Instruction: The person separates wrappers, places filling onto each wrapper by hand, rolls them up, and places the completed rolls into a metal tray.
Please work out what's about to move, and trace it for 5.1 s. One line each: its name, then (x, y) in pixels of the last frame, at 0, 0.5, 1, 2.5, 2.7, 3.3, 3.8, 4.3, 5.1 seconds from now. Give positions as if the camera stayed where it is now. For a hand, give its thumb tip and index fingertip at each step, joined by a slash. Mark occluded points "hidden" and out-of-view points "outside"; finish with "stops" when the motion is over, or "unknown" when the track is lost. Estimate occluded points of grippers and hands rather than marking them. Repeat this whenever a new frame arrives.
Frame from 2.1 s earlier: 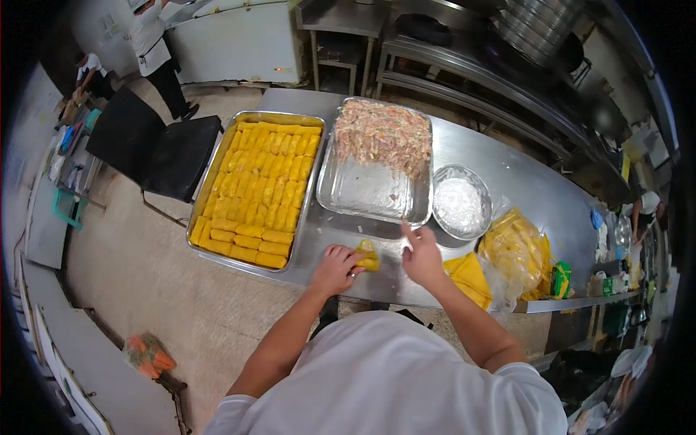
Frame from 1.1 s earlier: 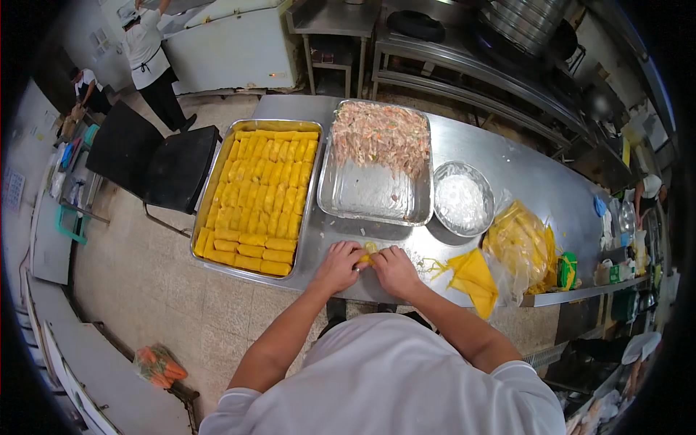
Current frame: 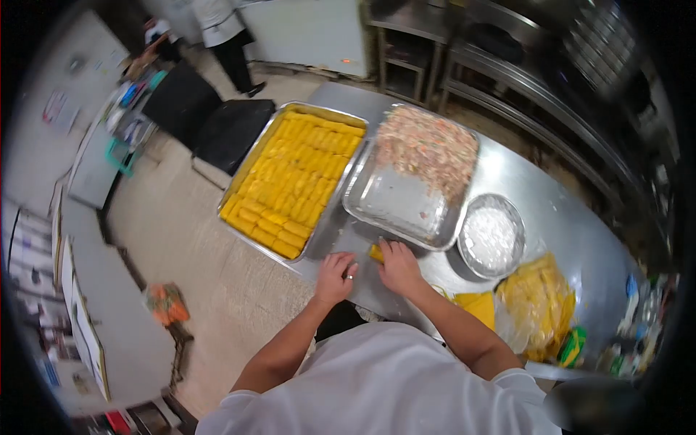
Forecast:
yellow spring roll: (376, 253) (330, 231) (248, 172) (233, 173) (235, 169) hidden hidden hidden hidden
stack of yellow triangular wrappers: (476, 308) (476, 308) (476, 308) (476, 308) (476, 308) (476, 308) (481, 319) (475, 317) (493, 319)
left hand: (356, 267)/(354, 256) (338, 269)/(338, 254) (335, 270)/(341, 256) (332, 270)/(340, 262) (336, 271)/(342, 261) (420, 289)/(423, 282) (465, 318)/(472, 308) (454, 327)/(459, 317) (490, 316)/(494, 300)
right hand: (382, 266)/(383, 241) (334, 237)/(332, 225) (251, 181)/(257, 168) (240, 180)/(238, 165) (260, 190)/(255, 175) (424, 317)/(427, 308) (486, 341)/(490, 334) (485, 331)/(487, 326) (506, 322)/(503, 313)

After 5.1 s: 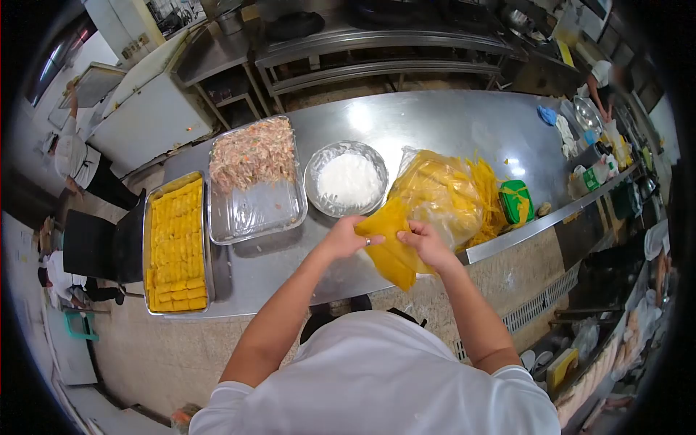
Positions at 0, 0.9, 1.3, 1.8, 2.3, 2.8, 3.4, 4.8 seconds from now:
stack of yellow triangular wrappers: (390, 241) (336, 265) (334, 266) (348, 268) (345, 269) (356, 265) (361, 267) (354, 246)
left hand: (380, 240)/(377, 226) (330, 244)/(342, 244) (332, 246)/(342, 247) (336, 248)/(344, 250) (341, 239)/(339, 245) (346, 241)/(348, 240) (359, 249)/(362, 243) (336, 242)/(337, 241)
right hand: (398, 234)/(390, 229) (357, 281)/(358, 263) (358, 277)/(354, 268) (379, 243)/(378, 243) (373, 269)/(374, 272) (367, 244)/(369, 241) (370, 244)/(370, 238) (508, 168)/(503, 169)

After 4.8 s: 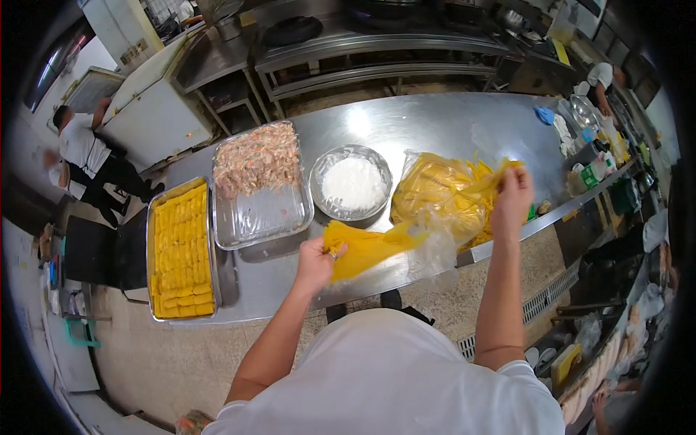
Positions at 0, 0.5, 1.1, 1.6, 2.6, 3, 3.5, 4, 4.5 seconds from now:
stack of yellow triangular wrappers: (363, 248) (363, 252) (371, 260) (366, 240) (337, 250) (321, 253) (291, 264) (279, 271) (291, 233)
torn yellow wrapper strip: hidden hidden (423, 221) (505, 184) hidden hidden hidden hidden hidden
left hand: (345, 245)/(345, 243) (353, 244)/(356, 239) (348, 254)/(358, 247) (353, 240)/(358, 232) (320, 244)/(321, 232) (307, 246)/(309, 235) (270, 267)/(279, 248) (251, 278)/(254, 259) (267, 235)/(264, 227)
right hand: (510, 169)/(505, 170) (378, 225)/(375, 218) (433, 191)/(433, 191) (512, 183)/(514, 184) (374, 227)/(370, 222) (351, 231)/(348, 224) (314, 239)/(311, 235) (310, 220)/(304, 219) (511, 173)/(512, 172)

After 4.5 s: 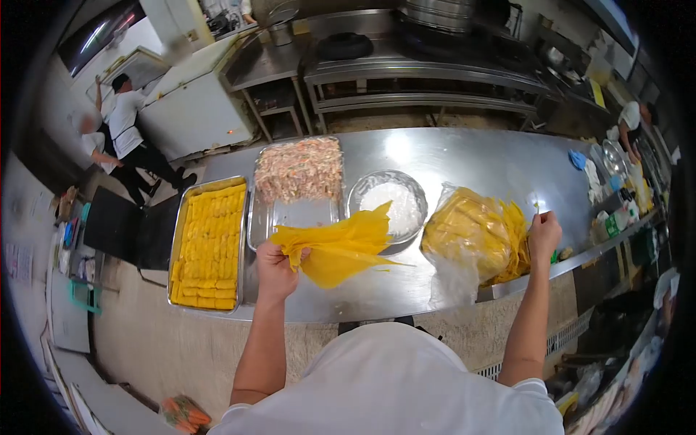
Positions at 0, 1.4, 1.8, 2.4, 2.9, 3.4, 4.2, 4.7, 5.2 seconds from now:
stack of yellow triangular wrappers: (334, 248) (366, 267) (370, 273) (380, 273) (357, 271) (377, 273) (365, 270) (356, 266) (345, 263)
left hand: (310, 246)/(308, 238) (345, 256)/(354, 249) (342, 260)/(362, 247) (360, 263)/(376, 251) (335, 252)/(339, 243) (353, 261)/(355, 250) (336, 259)/(338, 248) (330, 255)/(330, 241) (304, 244)/(305, 242)
right hand: (539, 217)/(541, 216) (405, 264)/(404, 261) (404, 266)/(405, 267) (414, 256)/(414, 258) (538, 219)/(538, 220) (452, 242)/(449, 230) (410, 262)/(405, 255) (405, 266)/(403, 262) (468, 225)/(460, 229)

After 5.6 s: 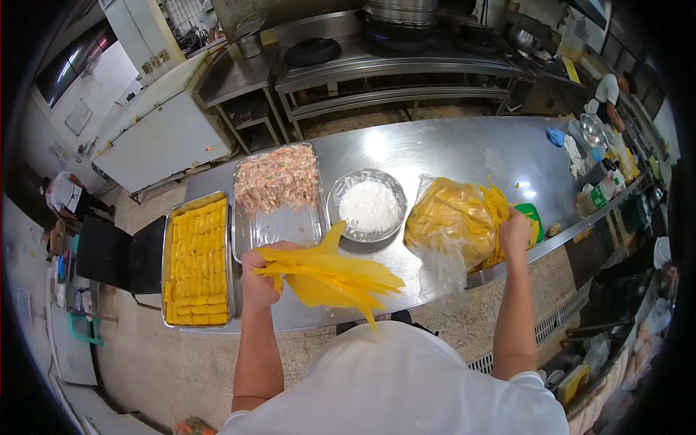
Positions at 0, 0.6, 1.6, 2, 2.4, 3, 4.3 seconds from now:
stack of yellow triangular wrappers: (328, 276) (344, 282) (330, 276) (338, 284) (327, 273) (350, 261) (323, 273)
torn yellow wrapper strip: hidden hidden hidden hidden hidden (405, 230) (526, 220)
left hand: (284, 260)/(295, 256) (318, 263)/(332, 255) (288, 259)/(289, 251) (296, 271)/(303, 264) (283, 262)/(284, 257) (317, 244)/(316, 237) (282, 261)/(280, 255)
right hand: (504, 214)/(509, 208) (355, 263)/(345, 256) (449, 207)/(449, 192) (343, 249)/(326, 241) (355, 237)/(352, 235) (422, 208)/(420, 207) (381, 266)/(379, 263)

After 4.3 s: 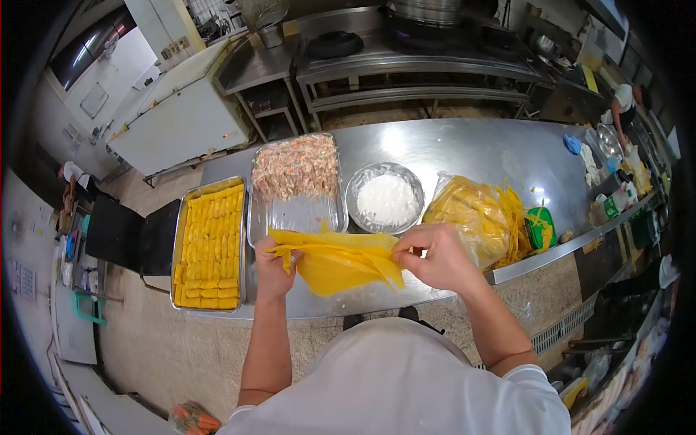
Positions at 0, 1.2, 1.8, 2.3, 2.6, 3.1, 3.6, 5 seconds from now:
stack of yellow triangular wrappers: (339, 262) (353, 262) (446, 281) (417, 275) (416, 269) (413, 271) (413, 271) (420, 266)
thin yellow wrapper scrap: hidden hidden hidden (395, 298) (395, 298) (353, 283) (462, 254) hidden
left hand: (301, 246)/(299, 239) (336, 254)/(340, 245) (433, 247)/(440, 239) (416, 249)/(413, 242) (393, 276)/(382, 264) (340, 284)/(340, 281) (447, 258)/(448, 253) (407, 261)/(398, 248)
right hand: (400, 256)/(399, 253) (368, 271)/(367, 241) (486, 272)/(481, 268) (467, 269)/(465, 265) (421, 291)/(417, 281) (419, 295)/(417, 284) (437, 285)/(436, 276) (437, 263)/(439, 260)

